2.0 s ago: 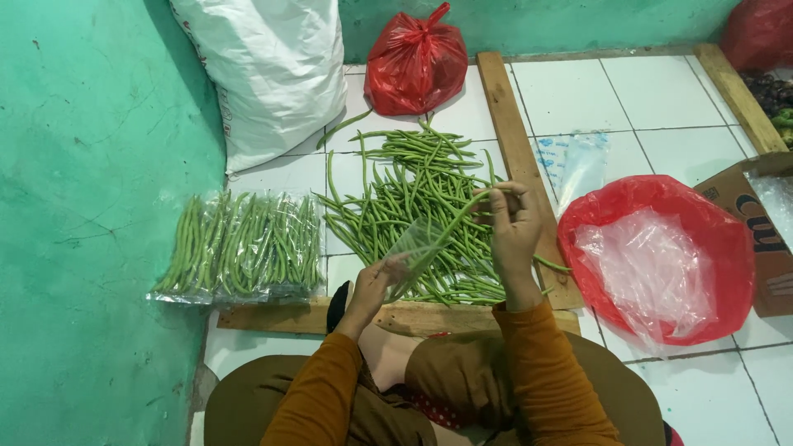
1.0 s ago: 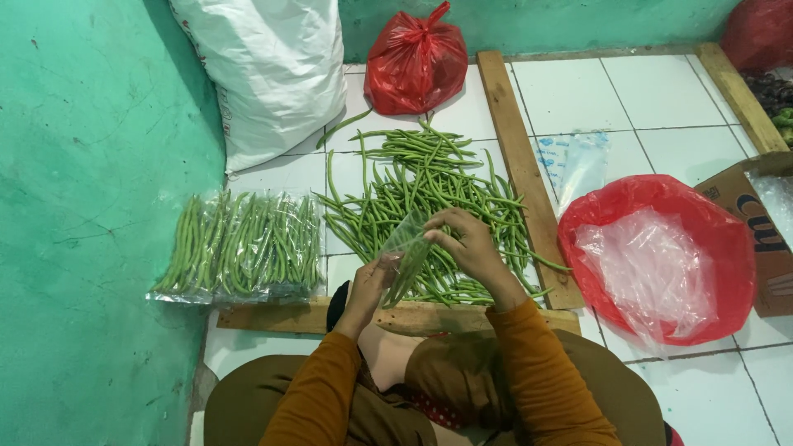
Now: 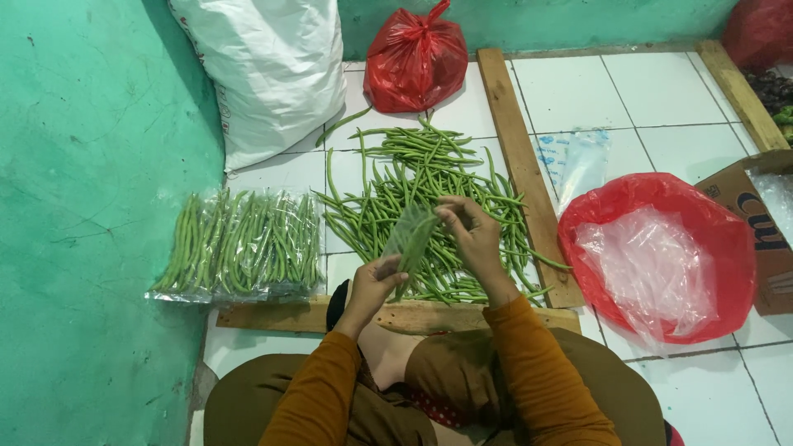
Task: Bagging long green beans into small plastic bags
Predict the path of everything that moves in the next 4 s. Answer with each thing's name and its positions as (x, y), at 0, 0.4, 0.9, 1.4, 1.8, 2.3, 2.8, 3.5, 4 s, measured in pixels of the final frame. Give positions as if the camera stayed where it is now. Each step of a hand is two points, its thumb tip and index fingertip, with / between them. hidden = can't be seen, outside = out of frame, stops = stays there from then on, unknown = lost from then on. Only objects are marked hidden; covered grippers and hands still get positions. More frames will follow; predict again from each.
small clear plastic bag: (410, 245) (388, 240) (389, 237) (390, 238) (391, 238) (395, 241) (419, 261) stops
long green bean: hidden hidden hidden hidden (456, 217) (477, 202) (455, 224) (438, 238) hidden
left hand: (409, 275)/(404, 256) (396, 264)/(385, 250) (398, 263)/(390, 250) (392, 257)/(386, 250) (392, 257)/(384, 250) (396, 259)/(388, 252) (422, 281)/(414, 260) (403, 261)/(413, 273) (399, 261)/(411, 263)
right hand: (441, 210)/(439, 202) (440, 224)/(440, 214) (425, 249)/(424, 233) (440, 231)/(433, 219) (483, 188)/(477, 185) (553, 179)/(551, 176) (515, 178)/(512, 176) (478, 191)/(483, 196) (437, 241)/(440, 234)

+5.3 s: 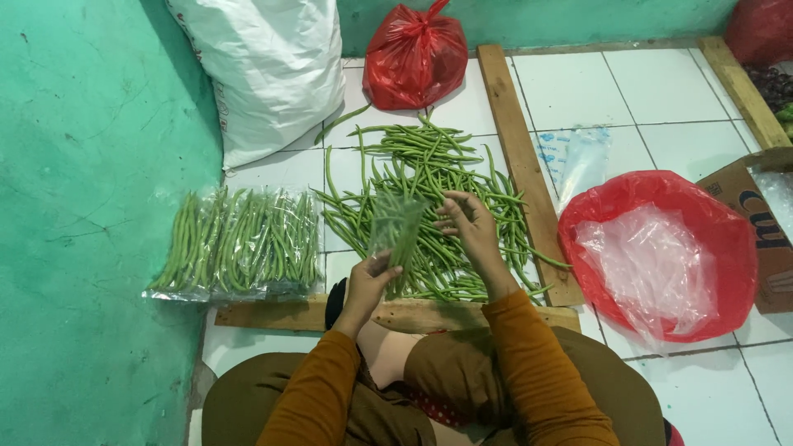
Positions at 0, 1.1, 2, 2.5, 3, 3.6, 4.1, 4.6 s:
small clear plastic bag: (395, 239) (378, 237) (391, 240) (405, 248) (416, 250) (416, 253) (410, 260) (395, 246)
long green bean: hidden hidden (462, 197) (464, 198) (432, 231) hidden hidden hidden
left hand: (405, 267)/(395, 250) (390, 259)/(381, 248) (399, 267)/(389, 253) (404, 276)/(397, 258) (411, 279)/(407, 255) (412, 283)/(405, 261) (412, 280)/(410, 262) (402, 268)/(398, 255)
right hand: (448, 198)/(445, 193) (441, 260)/(449, 254) (491, 184)/(490, 186) (490, 183)/(494, 182) (445, 204)/(445, 197) (434, 217)/(430, 213) (419, 228)/(417, 237) (460, 193)/(458, 193)

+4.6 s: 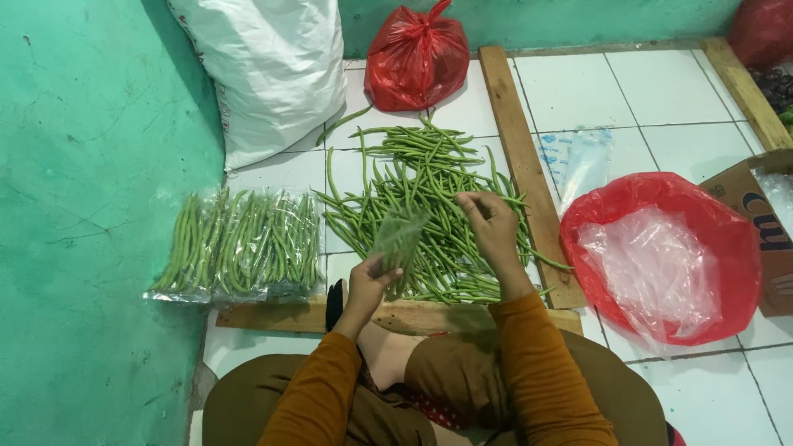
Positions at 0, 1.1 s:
small clear plastic bag: (396, 248) (381, 239)
left hand: (403, 270)/(399, 257) (389, 255)/(387, 252)
right hand: (461, 194)/(460, 195) (462, 250)/(471, 248)

